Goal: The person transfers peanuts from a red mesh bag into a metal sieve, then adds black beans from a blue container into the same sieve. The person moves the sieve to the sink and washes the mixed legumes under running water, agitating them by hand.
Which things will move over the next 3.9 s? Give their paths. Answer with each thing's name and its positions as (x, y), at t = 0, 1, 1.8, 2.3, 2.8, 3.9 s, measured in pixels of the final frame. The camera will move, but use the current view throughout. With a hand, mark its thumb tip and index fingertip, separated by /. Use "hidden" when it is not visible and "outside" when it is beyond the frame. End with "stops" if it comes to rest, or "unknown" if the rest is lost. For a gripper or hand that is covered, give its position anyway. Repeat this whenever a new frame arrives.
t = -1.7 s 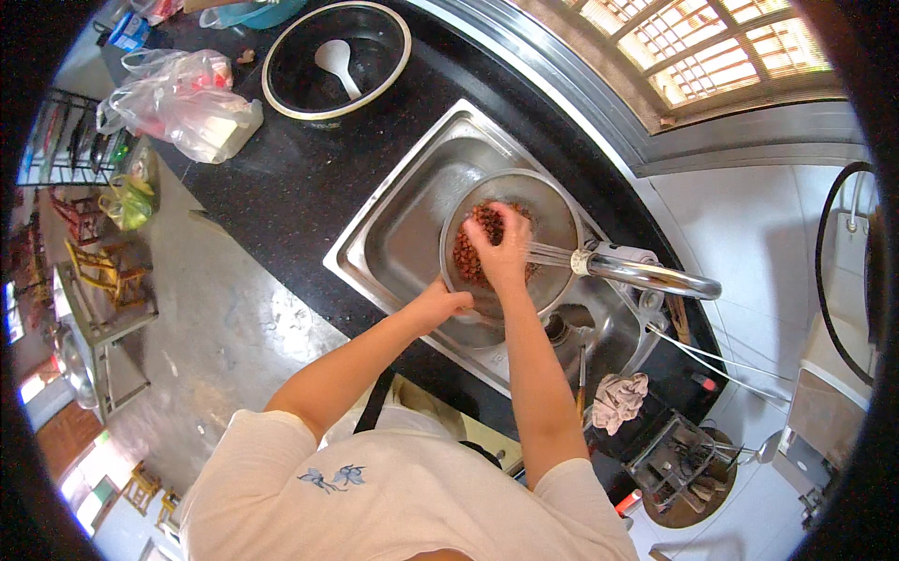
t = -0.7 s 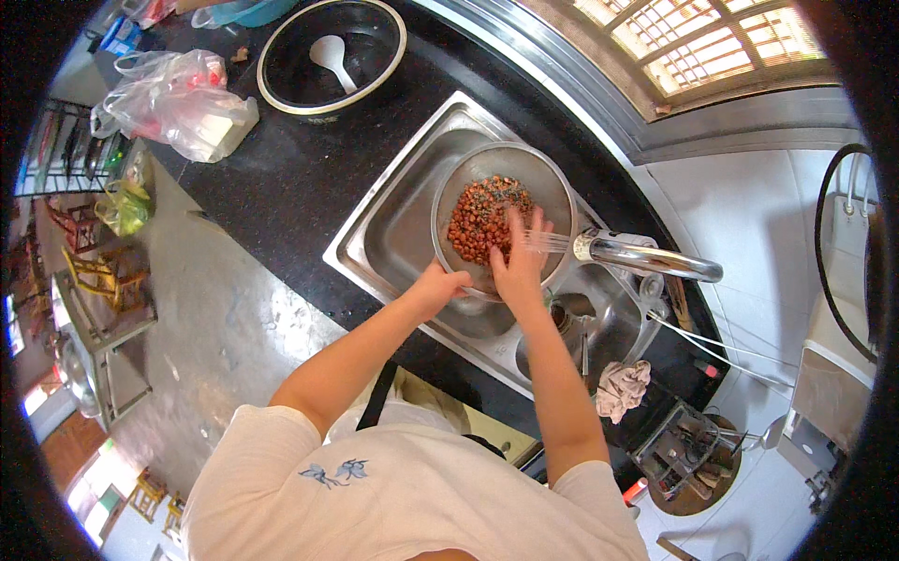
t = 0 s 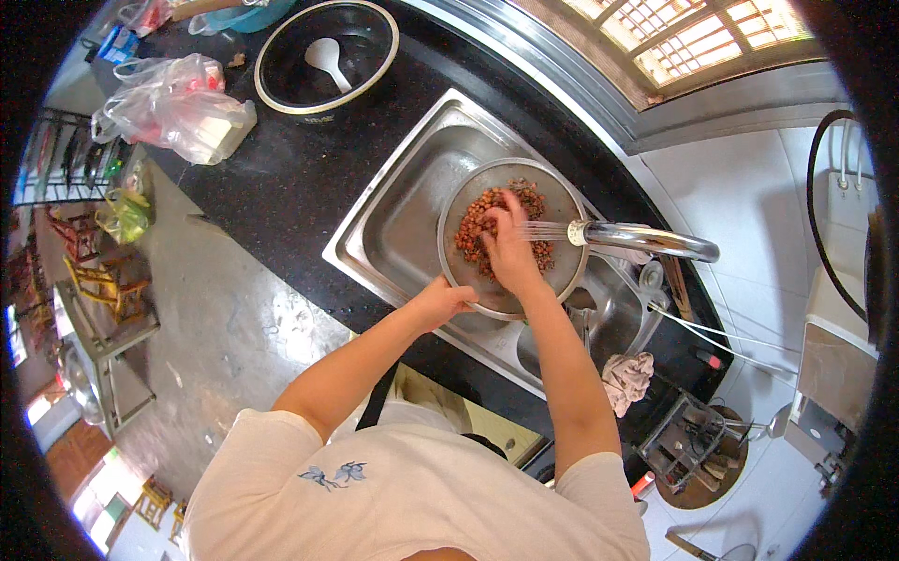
metal sieve with peanuts and beans: (511, 238) (506, 236) (511, 241) (505, 221) (506, 225) (509, 242)
left hand: (475, 292)/(478, 276) (468, 290)/(472, 276) (473, 290)/(476, 280) (466, 281)/(469, 264) (471, 284)/(472, 259) (467, 293)/(471, 277)
right hand: (485, 240)/(489, 215) (508, 230)/(508, 209) (456, 253)/(486, 218) (526, 203)/(516, 196) (505, 211)/(511, 215) (491, 261)/(495, 219)

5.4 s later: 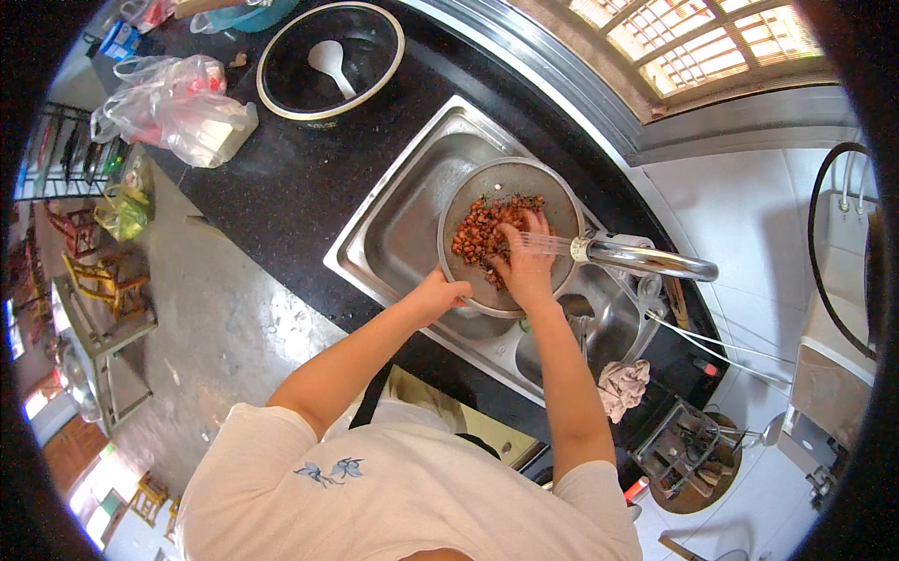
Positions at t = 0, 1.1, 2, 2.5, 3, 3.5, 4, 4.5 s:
left hand: (472, 286)/(473, 271) (468, 288)/(472, 272) (465, 291)/(472, 271) (464, 290)/(467, 272) (458, 280)/(454, 256) (462, 285)/(458, 265) stops
right hand: (497, 258)/(508, 225) (507, 243)/(517, 218) (501, 245)/(502, 216) (488, 235)/(490, 211) (490, 270)/(510, 231) (505, 253)/(511, 229) (498, 246)/(511, 219) (492, 254)/(494, 236)

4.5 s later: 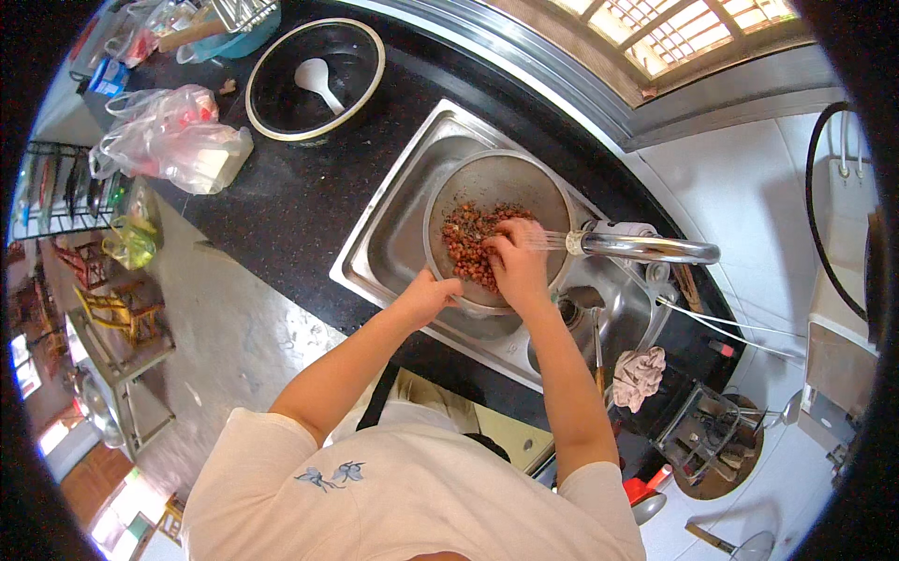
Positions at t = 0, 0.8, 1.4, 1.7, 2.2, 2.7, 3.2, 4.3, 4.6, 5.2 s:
right hand: (494, 254)/(494, 236) (501, 222)/(501, 196) (499, 228)/(507, 210) (525, 203)/(518, 210) (525, 200)/(516, 195) (542, 197)/(523, 208) (486, 247)/(505, 214) (517, 205)/(521, 197) (476, 253)/(479, 230) (476, 233)/(494, 229)

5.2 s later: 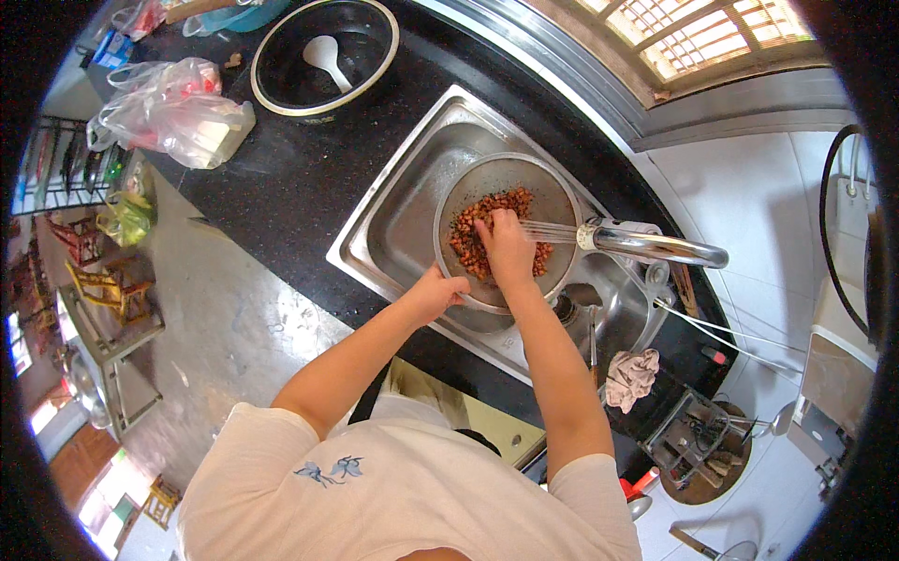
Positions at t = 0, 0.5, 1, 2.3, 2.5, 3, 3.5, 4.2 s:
metal sieve with peanuts and beans: (507, 231) (503, 223) (501, 219) (506, 234) (515, 235) (517, 230) (529, 259) (616, 399)
left hand: (470, 283)/(470, 258) (463, 275)/(466, 257) (464, 274)/(463, 247) (466, 288)/(469, 267) (473, 289)/(476, 262) (464, 277)/(464, 258) (472, 296)/(477, 277) (573, 413)/(580, 398)
right hand: (478, 223)/(496, 220) (513, 222)/(522, 209) (553, 189)/(538, 173) (544, 217)/(541, 209) (553, 225)/(559, 219) (629, 273)/(624, 262) (609, 287)/(623, 284) (628, 474)/(621, 465)

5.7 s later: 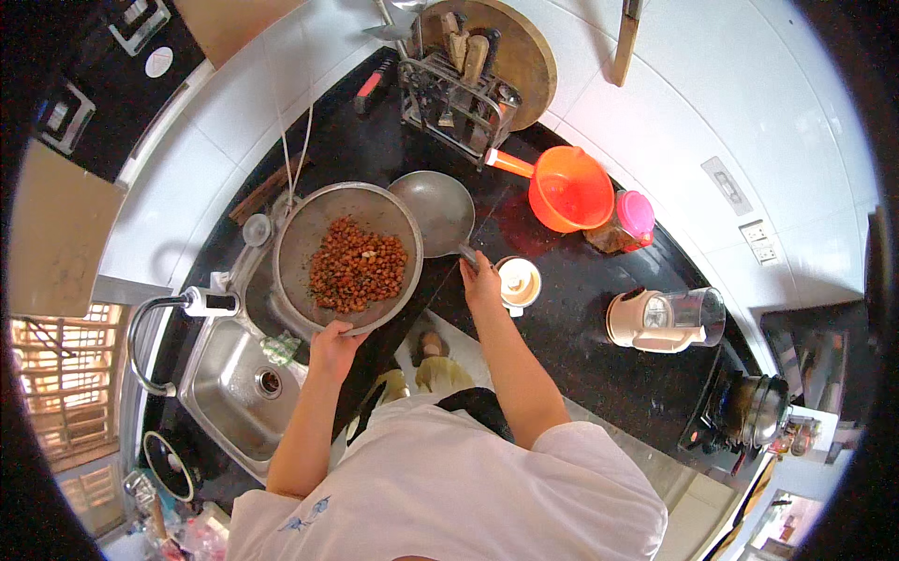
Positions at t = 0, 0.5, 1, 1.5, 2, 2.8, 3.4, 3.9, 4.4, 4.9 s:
metal sieve with peanuts and beans: (348, 259) (338, 264) (289, 331) (234, 443) (245, 439) (244, 427) (238, 452) (238, 437) (253, 393) (255, 382)
red plastic water scoop: (570, 189) (570, 190) (472, 201) (250, 369) (257, 365) (234, 372) (243, 389) (214, 369) (223, 351) (223, 343)
left hand: (345, 323)/(348, 304) (345, 326)/(344, 317) (316, 385)/(309, 367) (266, 470)/(260, 461) (275, 466)/(267, 456) (274, 453)/(270, 444) (268, 477)/(263, 470) (269, 458)/(262, 453) (276, 417)/(277, 408) (279, 409)/(281, 401)
right hand: (478, 252)/(477, 254) (533, 160)/(515, 159) (450, 249)/(450, 248) (305, 401)/(307, 391) (298, 394)/(300, 380) (251, 300)/(239, 281) (279, 401)/(285, 400) (272, 388)/(273, 374) (293, 381)/(287, 357) (299, 382)/(293, 355)

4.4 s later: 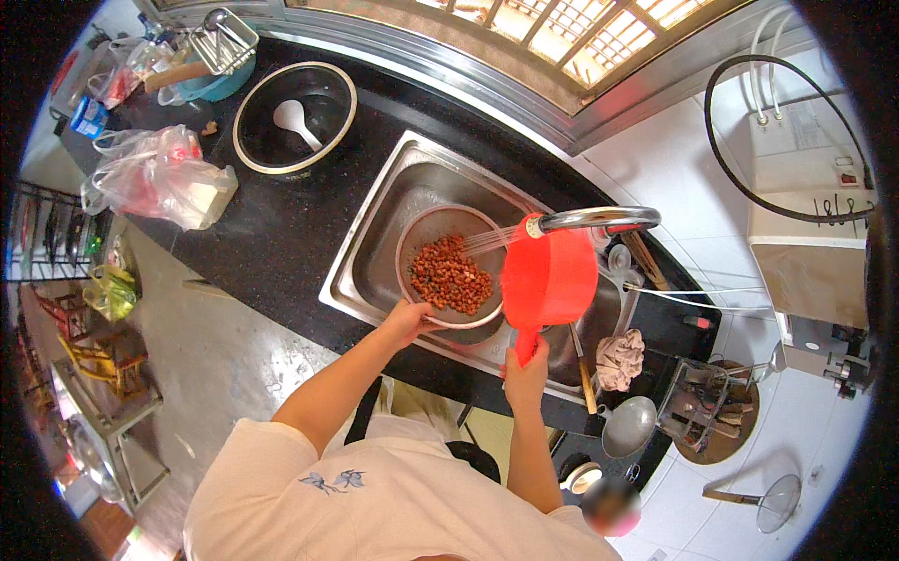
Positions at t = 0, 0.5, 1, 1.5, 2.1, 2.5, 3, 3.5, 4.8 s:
metal sieve with peanuts and beans: (451, 266) (459, 262) (465, 218) (401, 196) (382, 203) (380, 204) (382, 206) (421, 234) (456, 247)
red plastic water scoop: (549, 273) (566, 282) (543, 316) (484, 255) (516, 251) (532, 284) (525, 280) (490, 242) (432, 317)
left hand: (434, 307)/(437, 299) (437, 302)/(439, 296) (438, 268)/(441, 260) (383, 262)/(373, 238) (369, 268)/(358, 244) (366, 270)/(354, 246) (368, 272)/(360, 248) (397, 285)/(394, 264) (412, 251)/(402, 235)
right hand: (511, 349)/(531, 335) (512, 357)/(540, 347) (497, 385)/(514, 374) (446, 311)/(453, 306) (472, 309)/(498, 296) (480, 342)/(501, 334) (472, 353)/(489, 341) (442, 297)/(446, 290) (461, 295)/(459, 296)

